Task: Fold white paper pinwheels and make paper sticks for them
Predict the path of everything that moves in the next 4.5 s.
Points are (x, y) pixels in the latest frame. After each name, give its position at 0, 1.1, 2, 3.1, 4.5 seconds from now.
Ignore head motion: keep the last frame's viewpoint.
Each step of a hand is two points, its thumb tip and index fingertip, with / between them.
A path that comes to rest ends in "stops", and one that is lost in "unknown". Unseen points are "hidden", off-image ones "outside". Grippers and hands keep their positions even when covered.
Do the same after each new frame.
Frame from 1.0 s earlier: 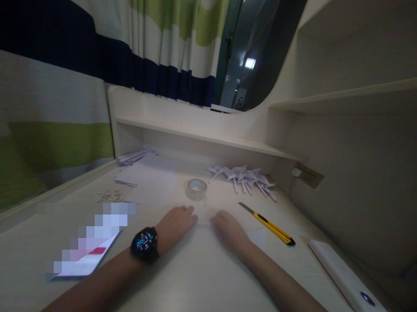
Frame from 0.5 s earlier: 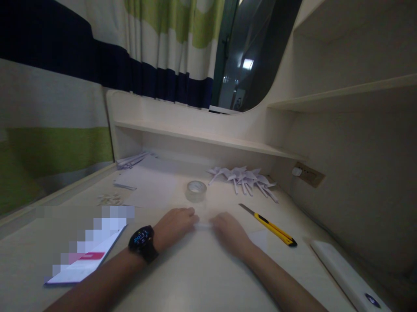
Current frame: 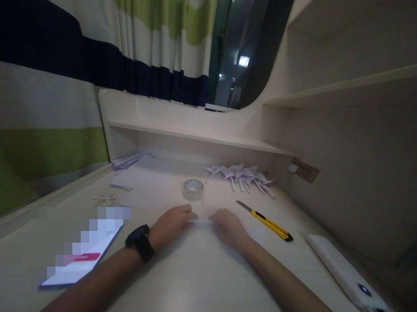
left hand: (195, 223)/(196, 224) (193, 225)/(191, 229) stops
right hand: (215, 225)/(209, 222) (212, 229)/(208, 228) (213, 227)/(209, 226) (213, 233)/(214, 232) (215, 230)/(211, 228)

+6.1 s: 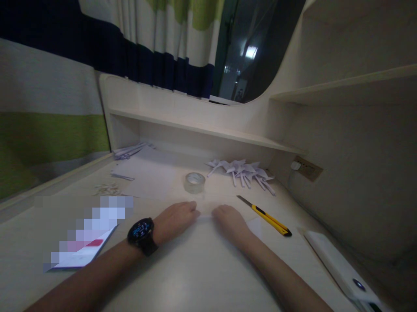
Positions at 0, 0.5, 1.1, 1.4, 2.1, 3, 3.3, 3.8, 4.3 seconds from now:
white paper sheet for a rolled stick: (205, 217) (205, 210) (205, 204) (206, 204) (207, 203) (206, 204) (206, 205) (205, 204) (203, 200)
left hand: (195, 218)/(194, 221) (197, 206)/(201, 204) (200, 208)/(202, 200) (197, 208)/(201, 201) (196, 203)/(201, 200) (195, 204)/(195, 207) (196, 205)/(196, 206) (196, 204)/(195, 203) (195, 195)/(193, 195)
right hand: (218, 220)/(215, 220) (217, 212)/(218, 208) (218, 206)/(219, 201) (219, 205)/(219, 201) (219, 206)/(221, 201) (219, 207)/(218, 206) (220, 209)/(219, 209) (217, 213)/(219, 211) (219, 209)/(215, 202)

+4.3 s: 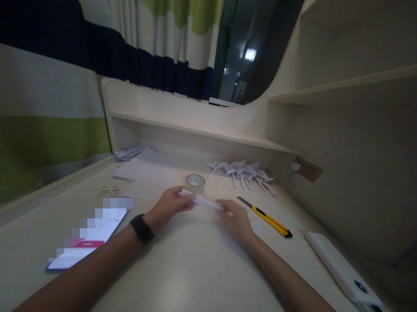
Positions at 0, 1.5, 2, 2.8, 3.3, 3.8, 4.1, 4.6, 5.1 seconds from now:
white paper sheet for a rolled stick: (203, 201) (199, 201) (201, 199) (201, 203) (200, 203) (200, 206) (199, 204) (192, 191) (192, 191)
left hand: (195, 196)/(193, 197) (197, 191)/(199, 189) (192, 185)/(196, 182) (204, 198)/(204, 203) (204, 196)/(203, 205) (203, 195)/(204, 207) (204, 197)/(205, 210) (199, 193)/(198, 202) (199, 192)/(201, 194)
right hand: (219, 211)/(215, 203) (209, 214)/(203, 210) (210, 211)/(206, 220) (207, 212)/(202, 219) (205, 214)/(200, 216) (202, 217)/(200, 215) (203, 214)/(194, 229) (206, 208)/(205, 195) (198, 194)/(189, 183)

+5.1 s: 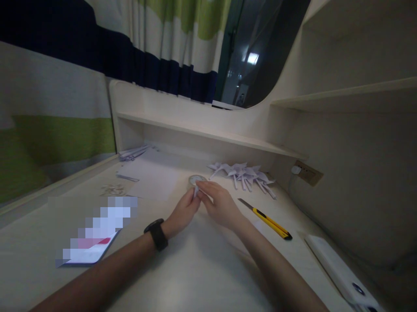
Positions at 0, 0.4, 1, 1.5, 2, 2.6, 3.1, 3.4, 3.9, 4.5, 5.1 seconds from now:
white paper sheet for a rolled stick: (196, 192) (202, 190) (210, 204) (210, 209) (207, 213) (207, 220) (208, 215) stops
left hand: (203, 193)/(204, 194) (202, 196)/(205, 198) (205, 209)/(207, 205) (207, 208)/(206, 210) (202, 215)/(203, 212) (205, 215)/(203, 221) (203, 212)/(203, 218) (204, 207)/(202, 216) (204, 211)/(205, 215) (203, 212)/(207, 211) (201, 207)/(204, 207)
right hand: (202, 195)/(193, 184) (202, 194)/(200, 185) (218, 203)/(218, 200) (216, 207)/(217, 208) (213, 217)/(212, 213) (212, 217)/(211, 220) (218, 212)/(215, 215) (221, 213)/(217, 211) (217, 215)/(214, 209) (220, 214)/(216, 210) (220, 210)/(217, 208)

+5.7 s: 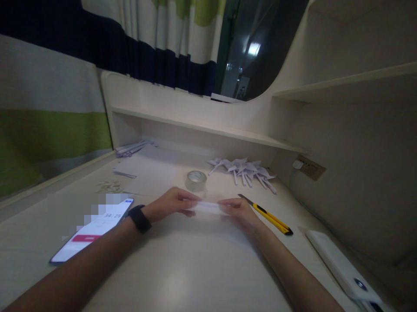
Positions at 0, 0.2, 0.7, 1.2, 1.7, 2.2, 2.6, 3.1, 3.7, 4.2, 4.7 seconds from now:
left hand: (199, 205)/(202, 202) (199, 207)/(202, 205) (200, 210)/(202, 204) (201, 211)/(203, 209) (200, 210)/(202, 209) (202, 207)/(202, 214) (200, 208)/(201, 214) (200, 202)/(204, 204) stops
right hand: (222, 208)/(218, 204) (222, 210)/(219, 206) (217, 212)/(216, 205) (213, 213)/(213, 209) (213, 212)/(213, 209) (219, 209)/(217, 209) (219, 210)/(218, 209) (221, 205)/(217, 202) (222, 206)/(218, 203) (222, 208)/(219, 204) (220, 205)/(217, 204)

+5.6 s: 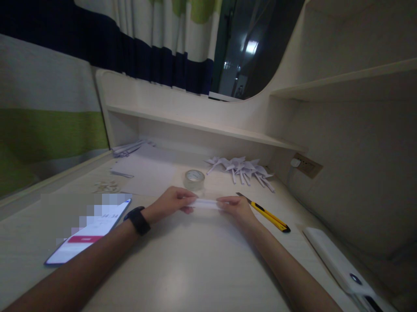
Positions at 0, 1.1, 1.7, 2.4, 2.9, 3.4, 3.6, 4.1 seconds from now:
white paper sheet for a rolled stick: (206, 205) (206, 201) (205, 200) (205, 209) (207, 209) (197, 191) (195, 184) (199, 185)
left hand: (198, 199)/(198, 202) (196, 201)/(198, 198) (194, 201)/(196, 197) (202, 216)/(201, 218) (200, 216)/(203, 217) (196, 196)/(193, 198) (196, 187)/(198, 186) (195, 189)/(196, 188)
right hand: (218, 204)/(216, 200) (221, 204)/(218, 198) (218, 202)/(217, 199) (211, 213)/(206, 214) (209, 211)/(207, 209) (214, 193)/(205, 190) (211, 191)/(201, 188) (206, 193)/(202, 192)

